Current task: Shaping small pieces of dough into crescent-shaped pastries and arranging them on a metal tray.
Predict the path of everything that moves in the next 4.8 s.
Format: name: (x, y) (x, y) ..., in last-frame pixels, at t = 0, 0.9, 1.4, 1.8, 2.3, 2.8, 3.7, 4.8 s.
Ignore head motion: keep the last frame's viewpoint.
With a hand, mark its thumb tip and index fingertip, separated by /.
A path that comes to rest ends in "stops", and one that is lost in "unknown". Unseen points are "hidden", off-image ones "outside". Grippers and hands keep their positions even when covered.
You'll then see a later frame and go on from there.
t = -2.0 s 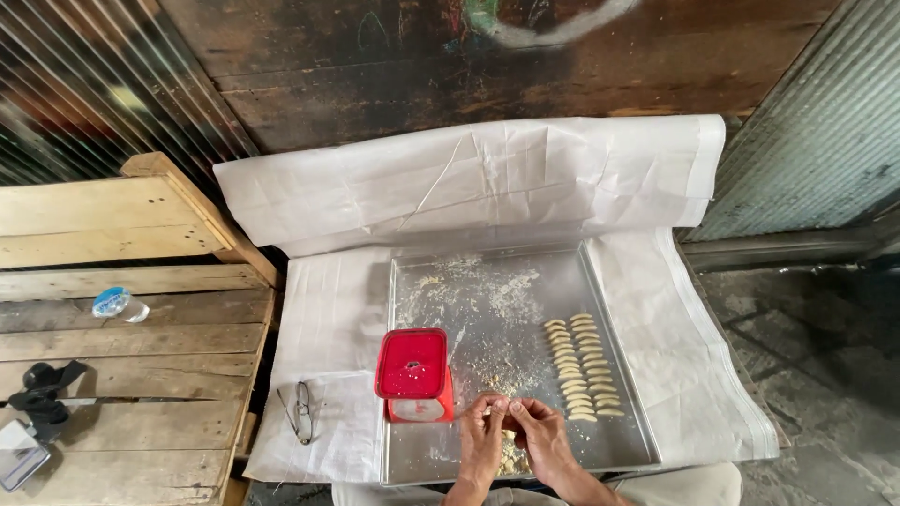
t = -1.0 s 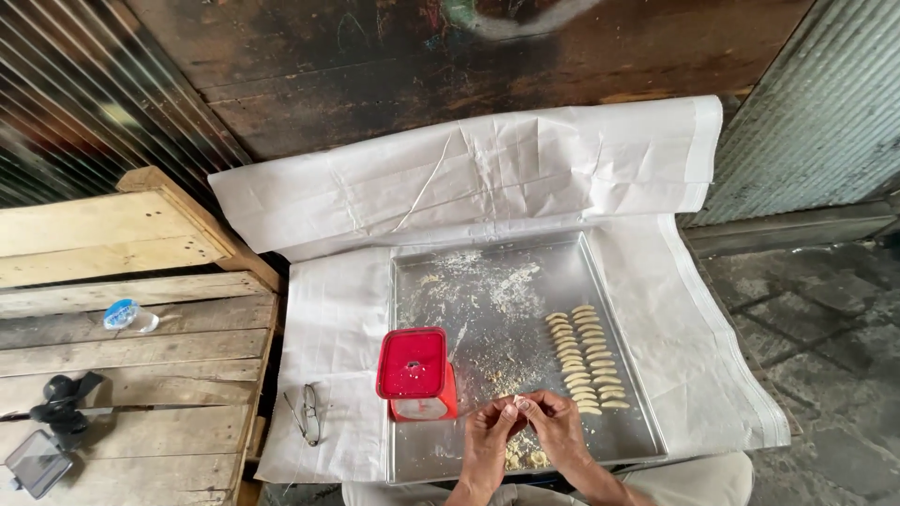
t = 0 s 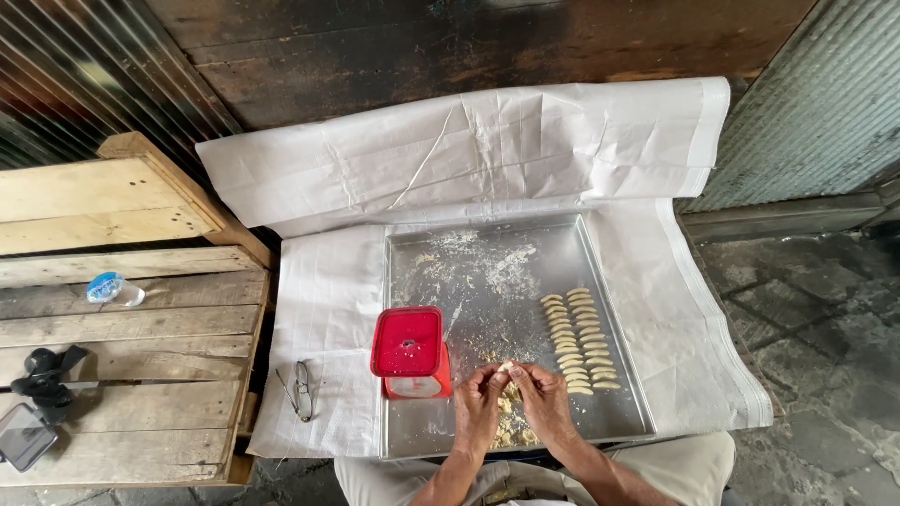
small piece of pale dough: (508, 368) (501, 379) (519, 385) (509, 371) (527, 331) (518, 347) (519, 346) (529, 366)
left hand: (504, 373)/(505, 366) (506, 382)/(513, 384) (516, 387)/(528, 382) (506, 366)/(513, 373) (517, 342)/(522, 335) (507, 333)/(516, 351) (512, 345)/(509, 323) (519, 369)/(522, 356)
right hand: (512, 372)/(505, 364) (521, 388)/(502, 368) (529, 376)/(522, 373) (520, 369)/(516, 370) (534, 323)/(528, 334) (518, 342)/(516, 332) (532, 343)/(517, 348) (534, 361)/(524, 375)

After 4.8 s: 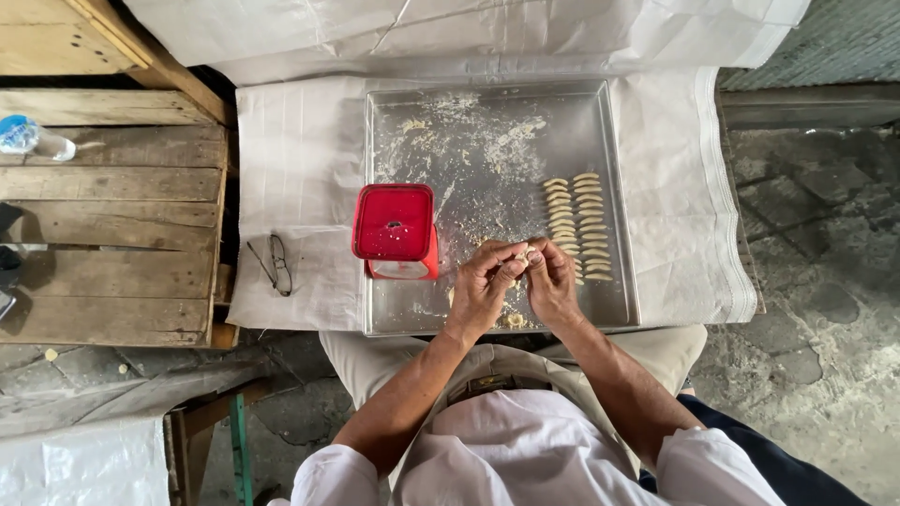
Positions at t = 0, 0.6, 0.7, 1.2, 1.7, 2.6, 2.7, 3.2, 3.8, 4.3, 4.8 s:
small piece of pale dough: (529, 254) (502, 253) (500, 253) (511, 261) (513, 272) (504, 267) (504, 266) (507, 262) (506, 276) (503, 268) (505, 278)
left hand: (519, 258)/(524, 243) (501, 257)/(498, 251) (501, 260)/(498, 245) (511, 263)/(505, 259) (512, 286)/(509, 263) (493, 268)/(502, 268) (498, 269)/(503, 264) (507, 271)/(514, 250) (514, 274)/(519, 279) (501, 272)/(509, 265) (500, 282)/(511, 271)
right hand: (534, 248)/(520, 263) (510, 255)/(506, 255) (511, 254)/(505, 258) (519, 255)/(513, 264) (513, 270)/(505, 277) (510, 262)/(508, 262) (509, 261)/(503, 260) (513, 267)/(506, 263) (509, 273)/(510, 265) (510, 273)/(504, 262) (510, 285)/(506, 290)

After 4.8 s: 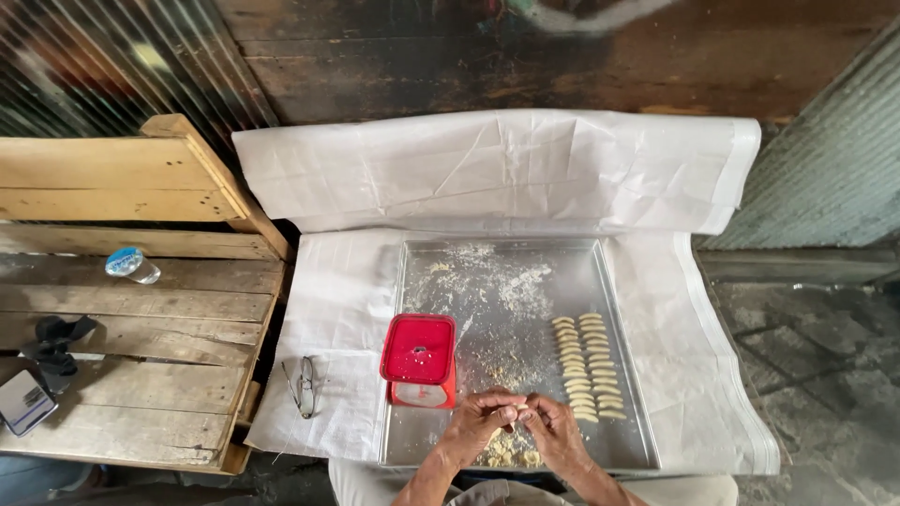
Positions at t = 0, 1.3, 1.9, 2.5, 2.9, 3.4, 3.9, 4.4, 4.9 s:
left hand: (516, 411)/(525, 401) (520, 399)/(527, 406) (520, 396)/(520, 399) (516, 398)/(523, 394) (516, 400)/(519, 387) (532, 413)/(543, 391) (532, 414)/(535, 399) (515, 392)/(515, 393) (525, 396)/(530, 403)
right hand: (525, 415)/(521, 422) (520, 409)/(517, 389) (524, 400)/(520, 401) (533, 390)/(526, 391) (523, 398)/(515, 390) (535, 405)/(530, 404) (532, 415)/(534, 417) (521, 397)/(508, 399) (523, 398)/(526, 395)

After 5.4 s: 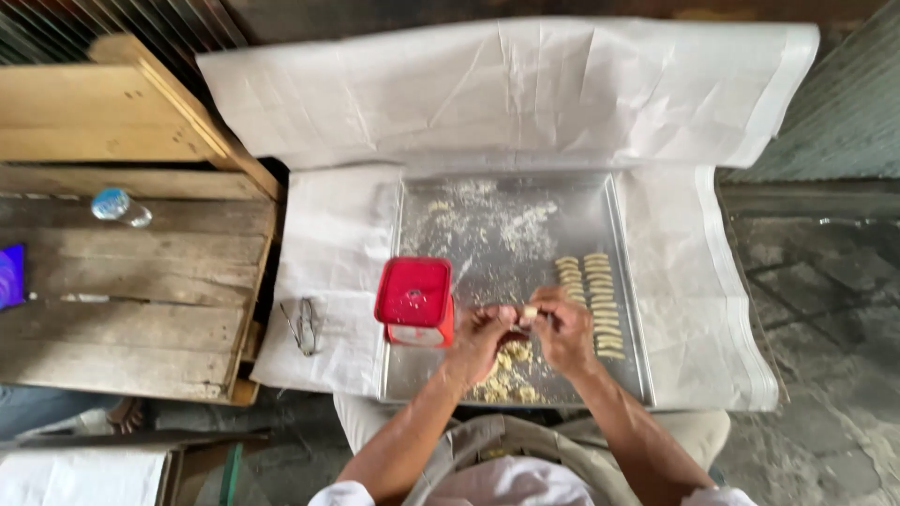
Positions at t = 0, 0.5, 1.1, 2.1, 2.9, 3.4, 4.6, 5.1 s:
small piece of pale dough: (529, 313) (518, 301) (529, 315) (526, 323) (529, 320) (519, 320) (526, 328) (503, 325)
left hand: (522, 306)/(528, 319) (519, 305)/(516, 292) (520, 311)/(526, 319) (514, 317)/(521, 320) (519, 315)/(526, 335) (513, 310)/(516, 327) (521, 319)/(531, 324) (508, 324)/(507, 318)
right hand: (528, 312)/(529, 310) (527, 309)/(526, 302) (529, 313)/(528, 310) (523, 320)/(522, 316) (531, 323)/(528, 315) (520, 323)/(520, 312) (528, 327)/(533, 323) (508, 333)/(509, 321)

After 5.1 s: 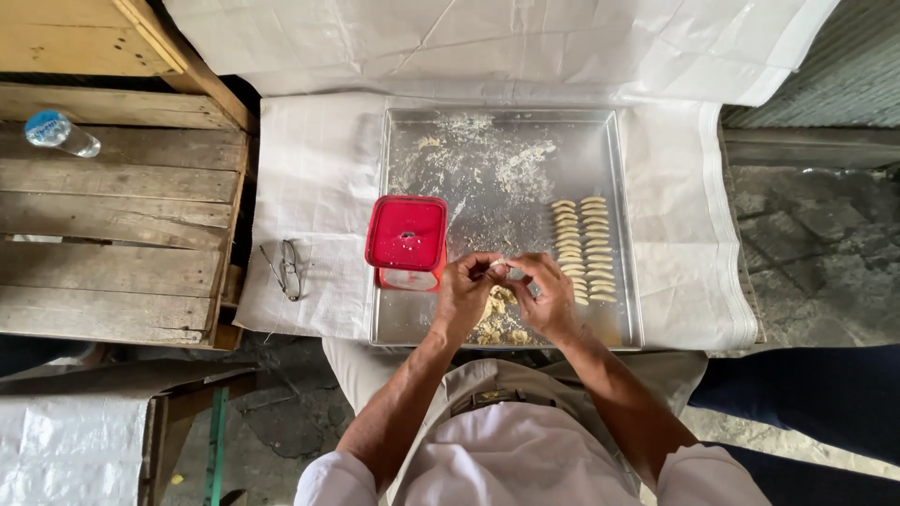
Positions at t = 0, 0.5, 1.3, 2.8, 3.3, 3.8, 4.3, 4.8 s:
small piece of pale dough: (501, 266) (509, 267) (513, 272) (510, 269) (511, 273) (507, 273) (512, 280) (515, 275)
left hand: (507, 265)/(505, 259) (509, 272)/(511, 265) (508, 264)/(519, 274) (505, 263)/(513, 266) (514, 274)/(518, 266) (513, 280)/(510, 268) (515, 280)/(517, 271) (513, 273)/(517, 271)
right hand: (505, 275)/(507, 262) (512, 273)/(507, 260) (518, 276)/(517, 269) (511, 276)/(509, 259) (515, 274)/(511, 269) (511, 288)/(507, 269) (517, 279)/(515, 280) (523, 276)/(521, 279)

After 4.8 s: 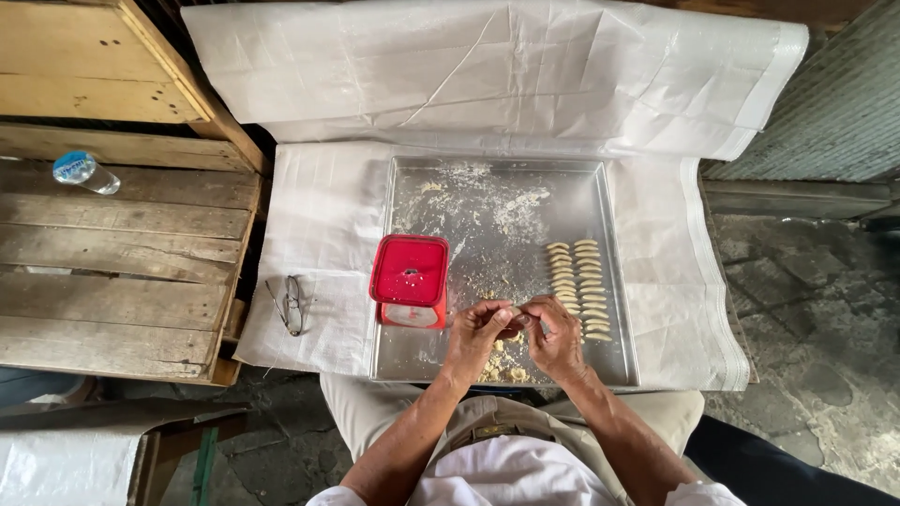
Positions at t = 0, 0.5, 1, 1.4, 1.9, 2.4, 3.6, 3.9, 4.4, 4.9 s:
left hand: (513, 309)/(516, 307) (517, 292)/(515, 316) (517, 297)/(520, 293) (519, 304)/(525, 302) (519, 301)/(517, 315) (514, 304)/(518, 304) (511, 298)/(519, 314) (502, 299)/(503, 319) (498, 306)/(507, 323) (507, 314)/(513, 310)

